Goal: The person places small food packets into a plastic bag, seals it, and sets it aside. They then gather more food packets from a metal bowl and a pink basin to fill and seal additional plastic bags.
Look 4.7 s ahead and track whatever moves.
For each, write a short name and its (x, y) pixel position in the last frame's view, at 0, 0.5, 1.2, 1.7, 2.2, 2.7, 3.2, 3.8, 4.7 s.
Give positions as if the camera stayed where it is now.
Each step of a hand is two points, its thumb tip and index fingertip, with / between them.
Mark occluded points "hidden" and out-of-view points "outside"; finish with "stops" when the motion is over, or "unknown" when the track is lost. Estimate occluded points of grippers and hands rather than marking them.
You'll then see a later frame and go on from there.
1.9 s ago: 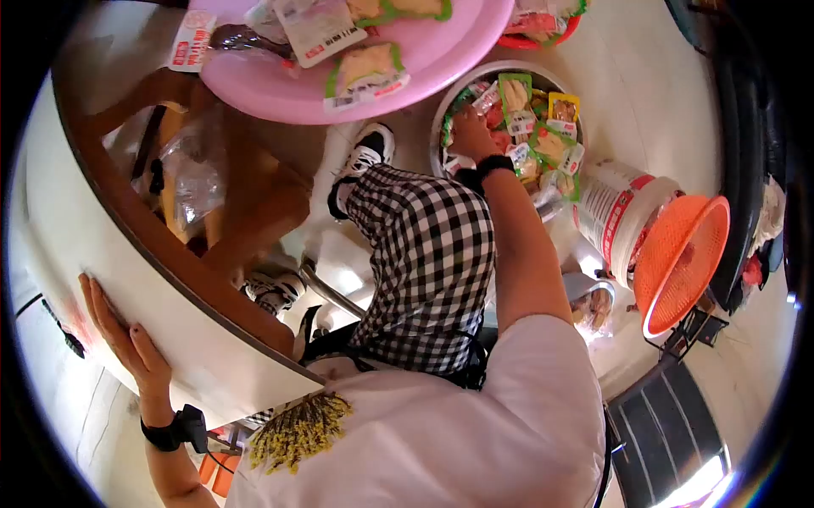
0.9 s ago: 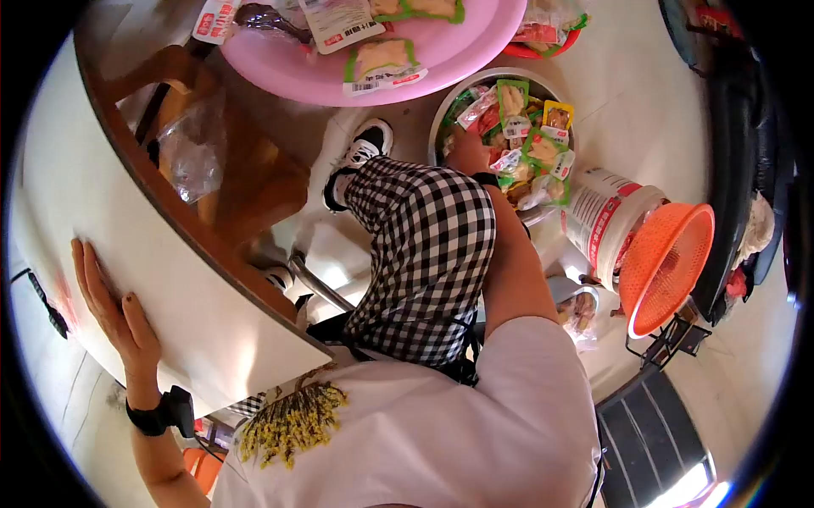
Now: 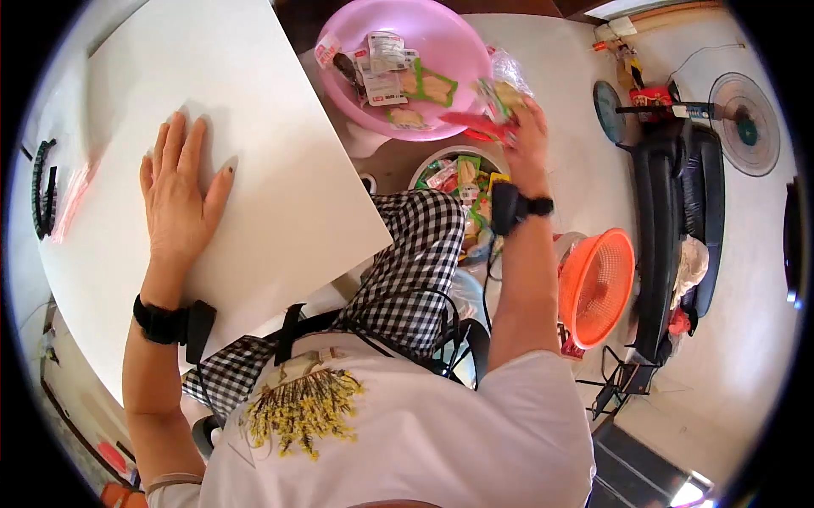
bunch of red and green food packets: (488, 112) (420, 106) stops
bunch of yellow and green food packets: hidden hidden hidden (441, 226) (485, 214) (493, 97) (393, 85) stops
white and green food packets: hidden hidden hidden hidden hidden hidden hidden (485, 238) (489, 222)
left hand: (215, 170)/(196, 119) (222, 174)/(216, 128) (195, 174)/(189, 130) (201, 174)/(197, 129) (216, 168)/(206, 123) (222, 172)/(195, 124) (223, 167)/(211, 121) (198, 177)/(196, 131) (200, 172)/(202, 128)
right hand: (516, 104)/(517, 95) (483, 204)/(492, 195) (438, 223)/(436, 208) (435, 226)/(431, 223) (490, 219)/(495, 212) (510, 107)/(519, 94) (498, 195)/(505, 186) (467, 240)/(488, 244) (488, 237)/(490, 229)

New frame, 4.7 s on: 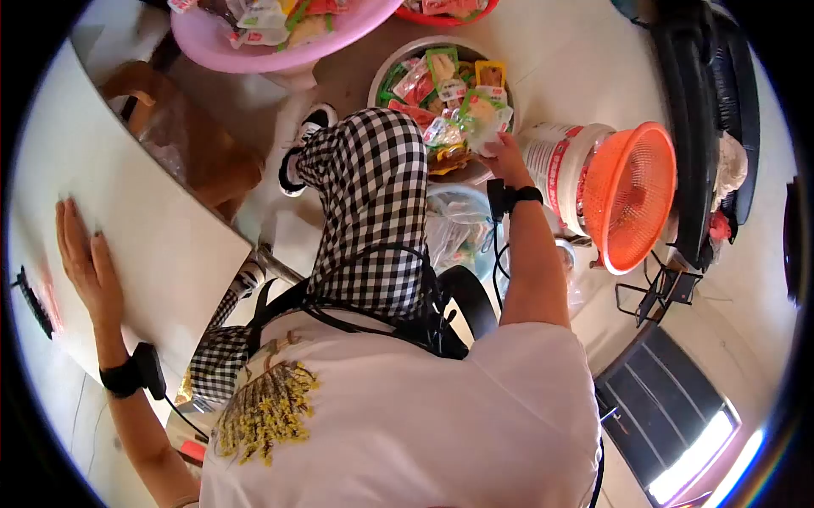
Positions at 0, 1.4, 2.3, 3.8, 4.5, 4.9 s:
clear plastic bag: hidden (142, 321) (114, 320) (82, 234) stops
white and green food packets: (486, 123) outside stops
left hand: (90, 234)/(71, 198) (100, 366)/(99, 364) (91, 389)/(97, 358) (147, 283)/(103, 236) (150, 284)/(105, 237) (146, 280)/(100, 231)
right hand: (485, 144)/(488, 132) (79, 261)/(92, 178) (134, 369)/(96, 328) (459, 141)/(460, 119) (446, 143)/(446, 144) (493, 121)/(496, 119)

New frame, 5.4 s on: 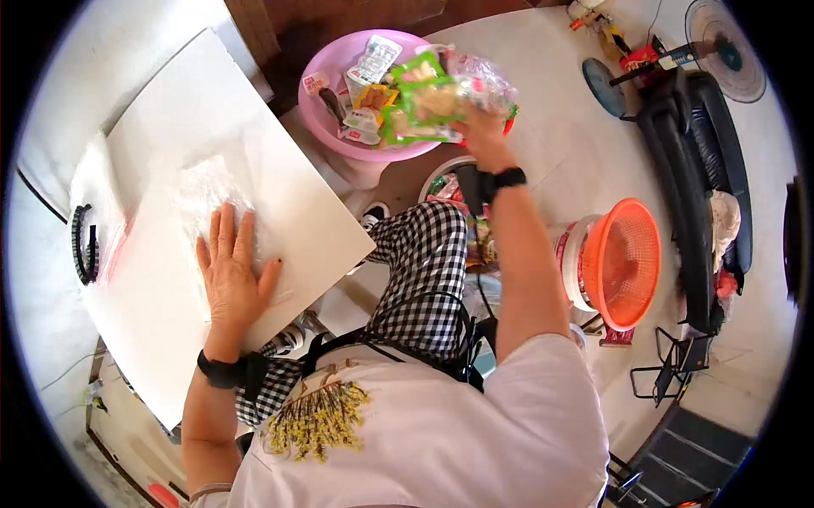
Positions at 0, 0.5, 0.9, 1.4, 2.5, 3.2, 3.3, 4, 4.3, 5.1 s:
bunch of green food packets: (435, 99) (389, 113) (389, 113) (389, 113) (389, 113) (389, 113) (389, 113) (389, 113) (389, 113) hidden
bunch of yellow and green food packets: hidden hidden (475, 250) (468, 251) (506, 222) (485, 225) (481, 229) (492, 224) (530, 167) (382, 113)
left hand: (266, 263)/(246, 214) (259, 261)/(248, 214) (261, 262)/(238, 219) (264, 262)/(238, 218) (256, 261)/(229, 218) (256, 263)/(222, 218) (257, 260)/(224, 217) (255, 249)/(243, 204) (267, 242)/(249, 199) (271, 244)/(261, 201)
right hand: (459, 100)/(462, 96) (500, 222)/(508, 221) (456, 273)/(454, 265) (445, 262)/(451, 261) (508, 229)/(514, 226) (479, 221)/(487, 224) (473, 225)/(486, 228) (485, 224)/(491, 226) (531, 175)/(531, 170) (480, 205)/(480, 212)

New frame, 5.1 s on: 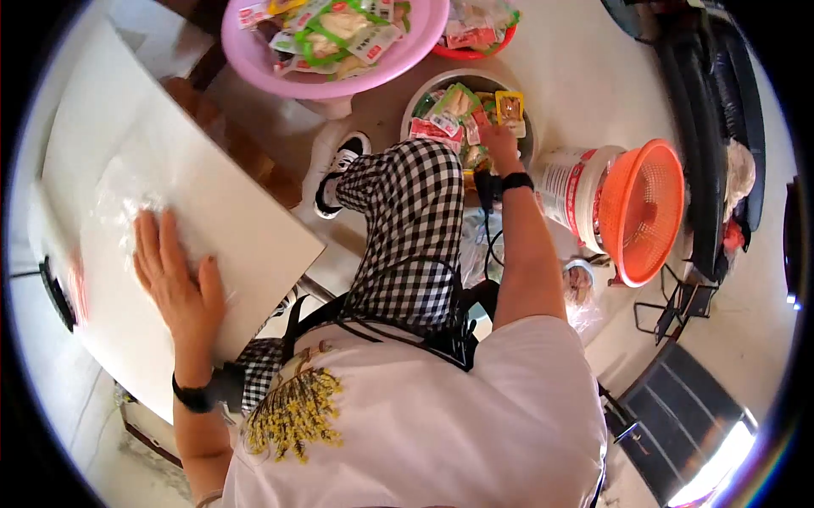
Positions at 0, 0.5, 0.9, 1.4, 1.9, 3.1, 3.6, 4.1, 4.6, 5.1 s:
bunch of yellow, red and green food packets: hidden (459, 178) (465, 188) (435, 155) (434, 151) (490, 31) (323, 23) stops
bunch of red and green food packets: hidden hidden hidden hidden hidden hidden hidden (455, 103) (441, 111) (446, 126)
left hand: (197, 258)/(166, 211) (200, 280)/(153, 230) (201, 276)/(155, 224) (204, 270)/(155, 218) (196, 276)/(147, 227) (199, 251)/(158, 199) (196, 249)/(164, 192) (200, 249)/(158, 201) (205, 253)/(157, 198) (203, 239)/(168, 179)
right hand: (479, 129)/(480, 136) (455, 179)/(458, 173) (464, 189)/(466, 177) (439, 159)/(438, 155) (440, 136)/(447, 147) (514, 42)/(512, 39) (479, 91)/(487, 91) (451, 136)/(456, 103) (426, 114)/(437, 99) (446, 138)/(446, 135)

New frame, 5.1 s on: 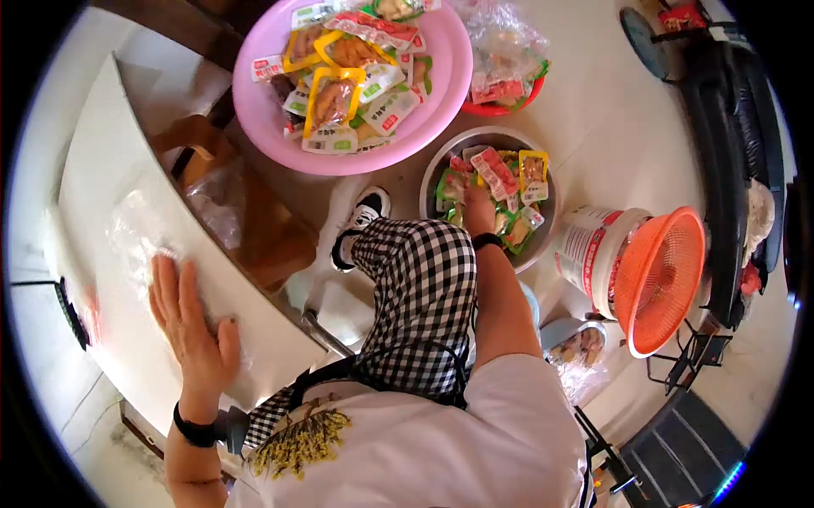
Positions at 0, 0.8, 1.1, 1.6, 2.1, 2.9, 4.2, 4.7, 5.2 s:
clear plastic bag: (146, 248) (146, 248) (146, 248) (146, 248) (146, 248) (180, 252) (171, 225) (180, 233) (174, 226)
bunch of red and green food packets: (468, 188) (348, 65) (351, 85) (351, 85) (351, 85) (351, 85) hidden hidden hidden
bunch of yellow and green food packets: hidden hidden hidden (495, 208) (481, 210) (504, 208) (381, 103) stops
bunch of red and yellow food packets: hidden hidden hidden (475, 171) (475, 171) (475, 171) (475, 171) (466, 173) (509, 176)
left hand: (219, 316)/(185, 263) (220, 315)/(179, 266) (221, 304)/(192, 254) (216, 308)/(182, 252) (218, 319)/(171, 259) (227, 297)/(190, 239) (219, 285)/(195, 230) (232, 294)/(191, 230) (230, 295)/(187, 229)
right hand: (467, 201)/(467, 197) (440, 87)/(464, 57) (516, 186)/(525, 177) (483, 207)/(512, 186) (454, 205)/(492, 180) (501, 214)/(501, 202) (476, 218)/(485, 211) (457, 186)/(464, 189) (507, 186)/(519, 190)

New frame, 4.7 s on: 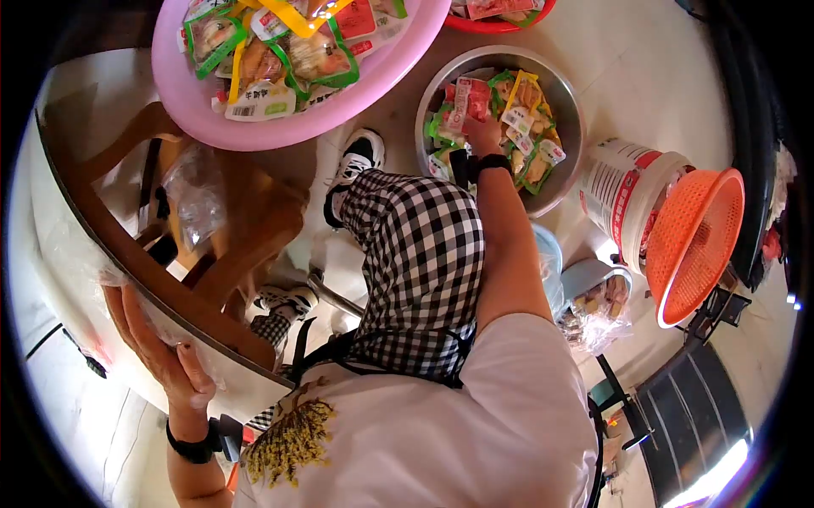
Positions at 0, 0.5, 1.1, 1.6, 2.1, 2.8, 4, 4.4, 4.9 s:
pink plastic basin: (295, 53) (295, 53) (295, 53) (295, 53) (295, 53) (295, 53) (280, 2) (255, 25) (194, 232)
clear plastic bag: (117, 286) (111, 279) (119, 277) (101, 254) (106, 288) (105, 295) (131, 372) stops
bunch of red and yellow food packets: (471, 104) (525, 105) (488, 93) (487, 113) outside (246, 45) stops
left hand: (178, 343)/(123, 283) (178, 344)/(120, 280) (177, 339)/(120, 271) (180, 314)/(126, 260) (177, 314)/(124, 270) (172, 318)/(119, 273) (122, 424)/(74, 360) (253, 275)/(284, 218) (341, 266)/(394, 244)
right hand: (463, 117)/(472, 120) (522, 115)/(537, 119) (473, 109)/(499, 99) (479, 137)/(486, 131) (514, 48)/(520, 32) (395, 22)/(425, 17) (406, 31)/(399, 37) (387, 98)/(378, 61) (500, 340)/(507, 309)

